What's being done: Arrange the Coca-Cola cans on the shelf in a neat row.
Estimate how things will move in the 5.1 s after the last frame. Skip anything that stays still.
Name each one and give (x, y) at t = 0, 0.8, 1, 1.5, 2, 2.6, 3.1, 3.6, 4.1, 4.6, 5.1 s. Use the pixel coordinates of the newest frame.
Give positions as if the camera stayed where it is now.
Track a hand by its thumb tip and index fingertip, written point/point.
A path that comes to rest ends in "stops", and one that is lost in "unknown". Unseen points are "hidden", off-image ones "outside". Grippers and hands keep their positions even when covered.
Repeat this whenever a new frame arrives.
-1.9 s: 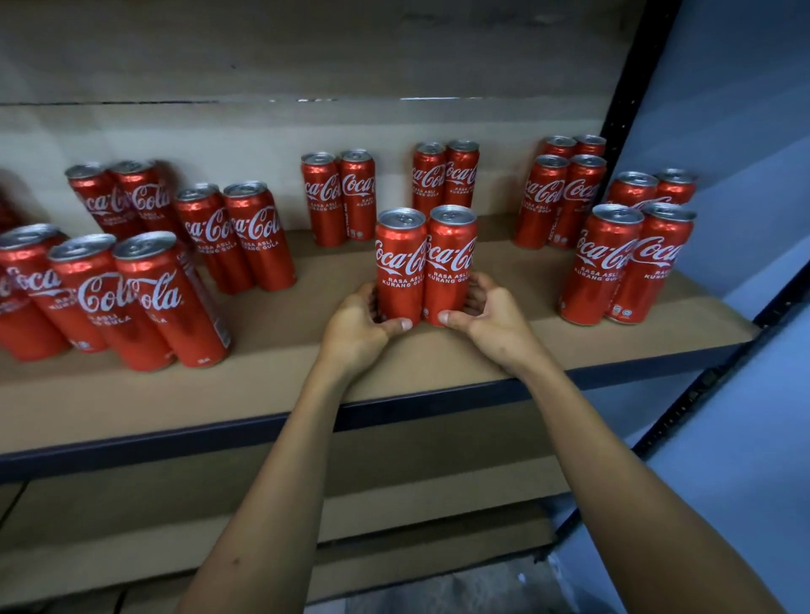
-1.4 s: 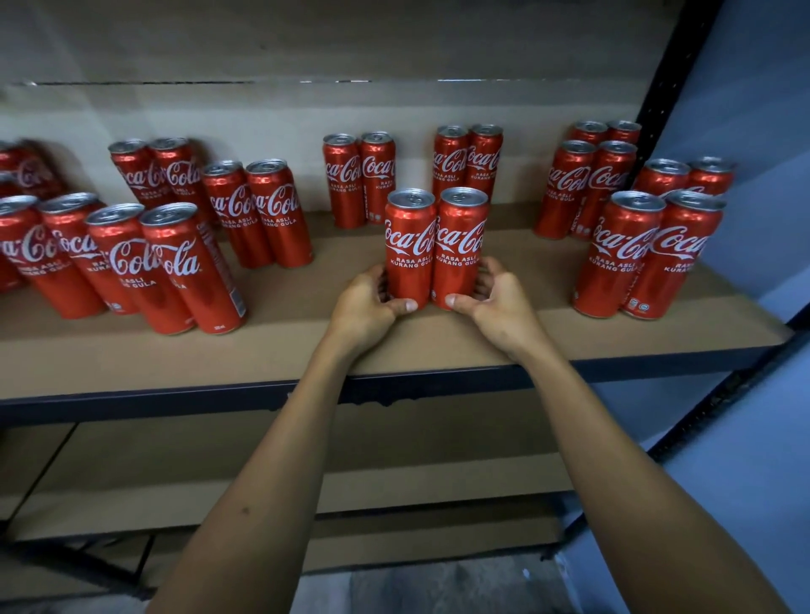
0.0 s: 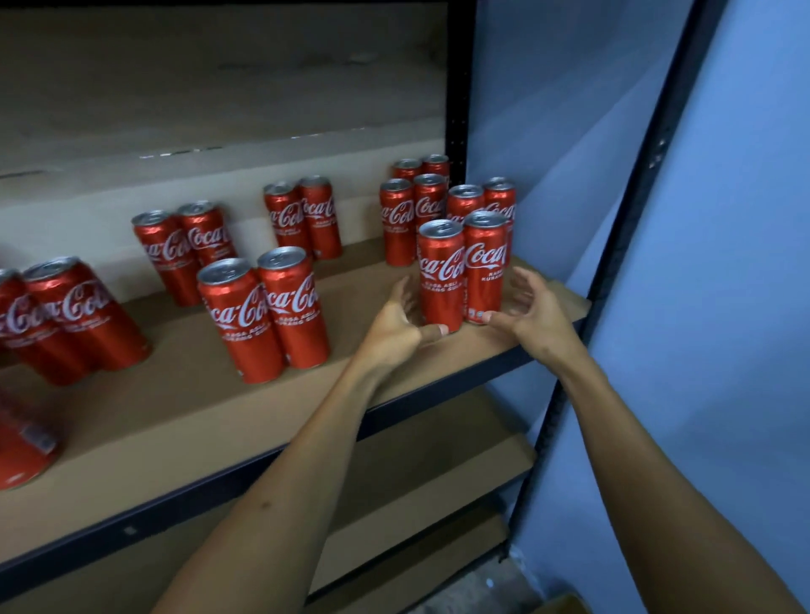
left hand: (448, 334)/(417, 277) (460, 320)/(430, 287) (460, 319)/(428, 287) (461, 320)/(431, 289) (461, 322)/(432, 289) (424, 173)/(434, 154) (473, 202)/(481, 190) (463, 195)/(467, 188) (466, 194)/(463, 186) (464, 187)/(461, 183) (398, 200)/(407, 173)
right hand: (476, 317)/(509, 270) (473, 313)/(491, 268) (474, 313)/(491, 268) (469, 310)/(489, 267) (466, 310)/(491, 268) (529, 216)/(527, 205) (494, 184)/(487, 172) (497, 183)/(491, 173) (496, 188)/(491, 178) (495, 186)/(492, 176) (424, 178)/(417, 174)

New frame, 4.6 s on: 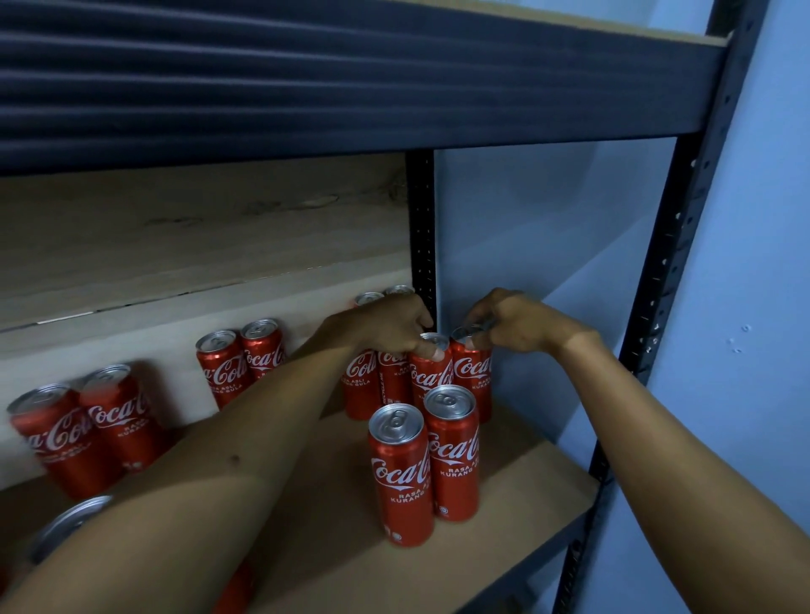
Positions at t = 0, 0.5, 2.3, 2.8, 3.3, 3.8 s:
red Coca-Cola can: (362, 379) (356, 372) (327, 393) (312, 404) (267, 444) (267, 444)
red Coca-Cola can: (395, 375) (391, 360) (364, 381) (351, 390) (354, 395) (354, 395)
left hand: (430, 344)/(428, 333) (355, 354)/(367, 317) (322, 361)/(324, 344) (308, 380)/(313, 353) (324, 342)/(332, 324) (442, 370)/(433, 347)
right hand: (466, 338)/(462, 322) (384, 329)/(378, 321) (358, 343)/(358, 336) (343, 353)/(342, 345) (367, 333)/(363, 327) (468, 346)/(451, 330)

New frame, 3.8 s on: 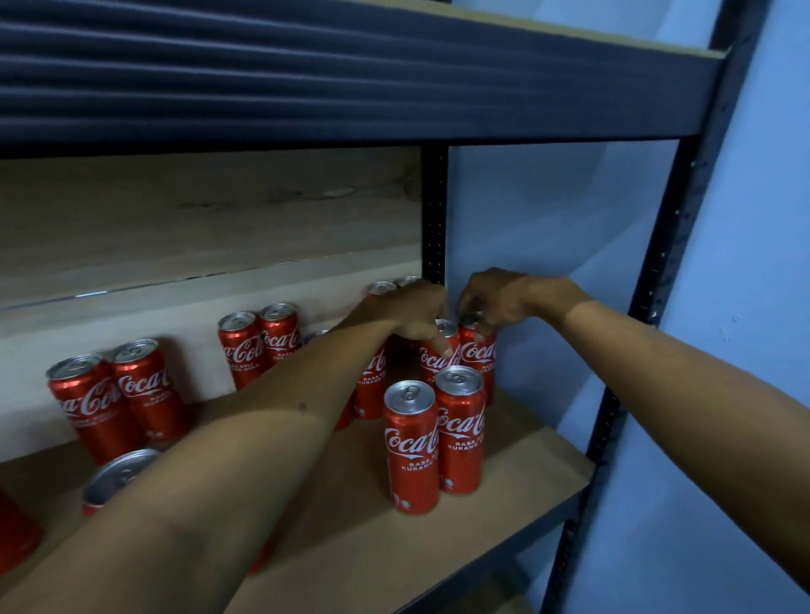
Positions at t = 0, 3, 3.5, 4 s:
red Coca-Cola can: hidden (401, 330) (412, 310) (410, 315)
left hand: (450, 354)/(442, 333) (298, 331)/(294, 327) (361, 291)/(360, 272) (381, 291)/(383, 277)
right hand: (475, 333)/(459, 318) (340, 322)/(337, 312) (406, 285)/(402, 268) (409, 302)/(404, 290)

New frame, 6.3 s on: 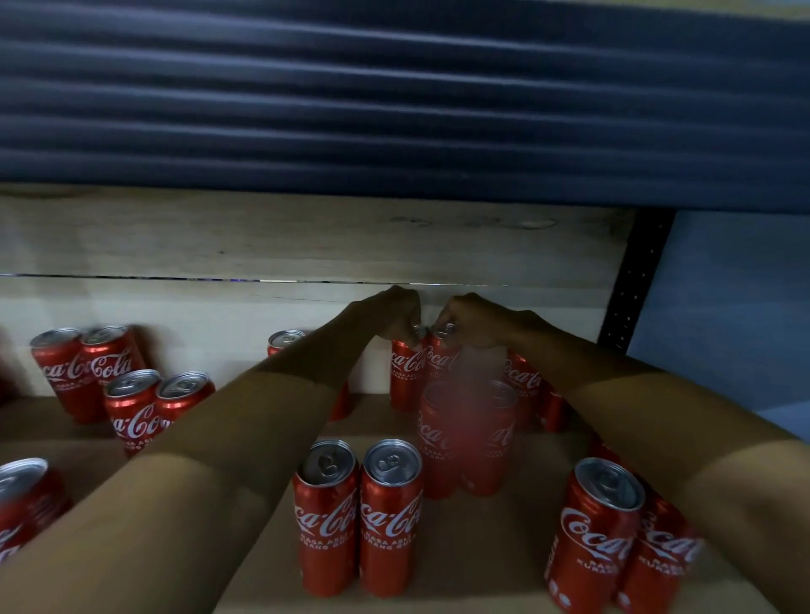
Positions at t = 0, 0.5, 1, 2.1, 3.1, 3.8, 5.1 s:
red Coca-Cola can: (442, 354) (428, 369) stops
red Coca-Cola can: (287, 344) (287, 344) (279, 380) (285, 379) stops
red Coca-Cola can: (134, 408) (134, 408) (134, 408) (134, 408) (134, 408) (117, 431) (129, 408)
red Coca-Cola can: (185, 396) (185, 396) (185, 396) (185, 396) (185, 396) (132, 451) (173, 427)
red Coca-Cola can: hidden hidden (22, 582) (22, 582) (22, 582) (22, 582) (35, 543)
right hand: (445, 343)/(437, 329) (364, 328)/(357, 308) (328, 354)/(327, 338) (324, 353)/(336, 345) (262, 345)/(273, 324) (165, 406)/(182, 380) outside/(97, 527)

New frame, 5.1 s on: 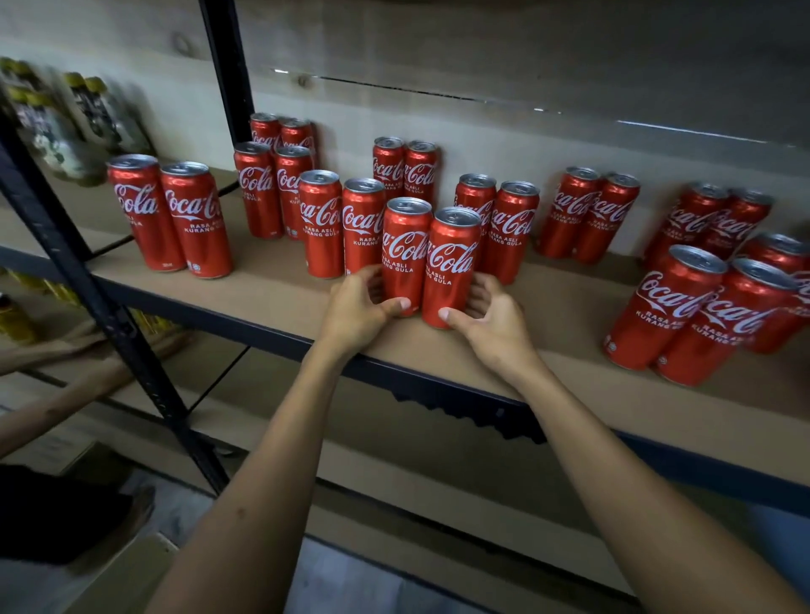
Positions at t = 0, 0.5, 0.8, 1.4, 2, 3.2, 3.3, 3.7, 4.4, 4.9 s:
red Coca-Cola can: (451, 267) (452, 266) (452, 265) (452, 267) (458, 268) (459, 284) stops
left hand: (410, 306)/(389, 270) (409, 306)/(386, 268) (409, 307)/(390, 269) (407, 307)/(388, 269) (417, 303)/(390, 271) (318, 203)/(342, 178) (318, 202)/(342, 179) (330, 194)/(343, 178) (373, 123)/(381, 110) (395, 156)/(401, 139)
right hand: (440, 316)/(463, 276) (446, 316)/(459, 275) (434, 310)/(458, 274) (442, 312)/(454, 274) (453, 317)/(461, 273) (349, 200)/(359, 176) (347, 198)/(358, 176) (347, 195)/(360, 178) (404, 142)/(412, 132) (413, 160)/(412, 144)

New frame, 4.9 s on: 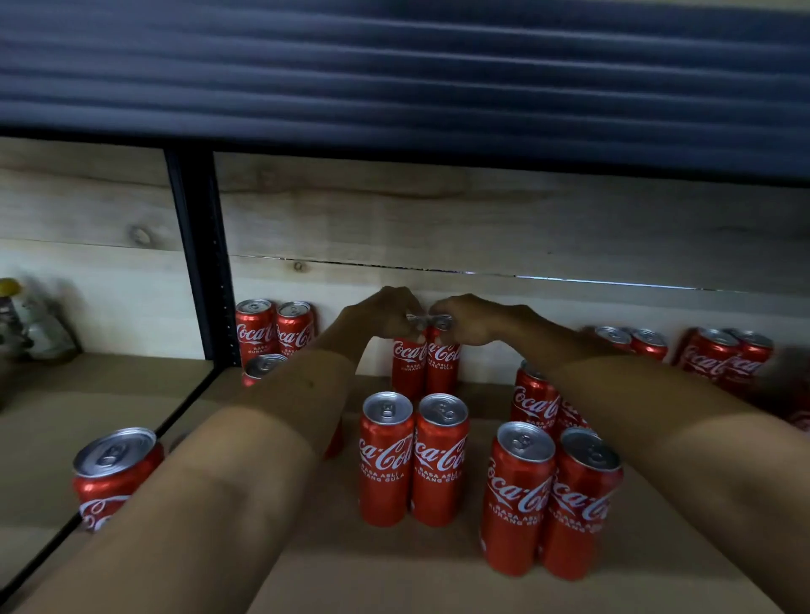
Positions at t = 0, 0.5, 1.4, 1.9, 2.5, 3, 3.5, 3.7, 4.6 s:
red Coca-Cola can: (442, 358) (441, 356) (445, 357) (422, 381) stops
red Coca-Cola can: (263, 371) (263, 371) (263, 371) (263, 371) (273, 403) (275, 393) (271, 396) (269, 397) hidden
red Coca-Cola can: (322, 413) (322, 413) (322, 413) (322, 413) (321, 400) (328, 388) (330, 389) (333, 399) (333, 399)
red Coca-Cola can: (116, 479) (116, 479) (116, 479) (116, 479) (116, 479) (116, 479) (116, 479) (116, 479) (161, 495)
red Coca-Cola can: (205, 501) (205, 501) (205, 501) (205, 501) (205, 501) (205, 501) (205, 501) (205, 501) (199, 523)
left hand: (423, 339)/(420, 317) (412, 335)/(399, 312) (418, 336)/(404, 320) (327, 339)/(331, 320) (282, 381)/(280, 356) (261, 379)/(289, 347) (261, 381)/(288, 342) (234, 363)/(254, 337) (135, 473)/(158, 430)
right hand: (442, 341)/(432, 320) (435, 332)/(442, 318) (441, 328)/(447, 324) (368, 331)/(368, 313) (308, 373)/(313, 348) (318, 367)/(318, 341) (310, 369)/(317, 337) (293, 356)/(301, 338) (158, 483)/(202, 454)

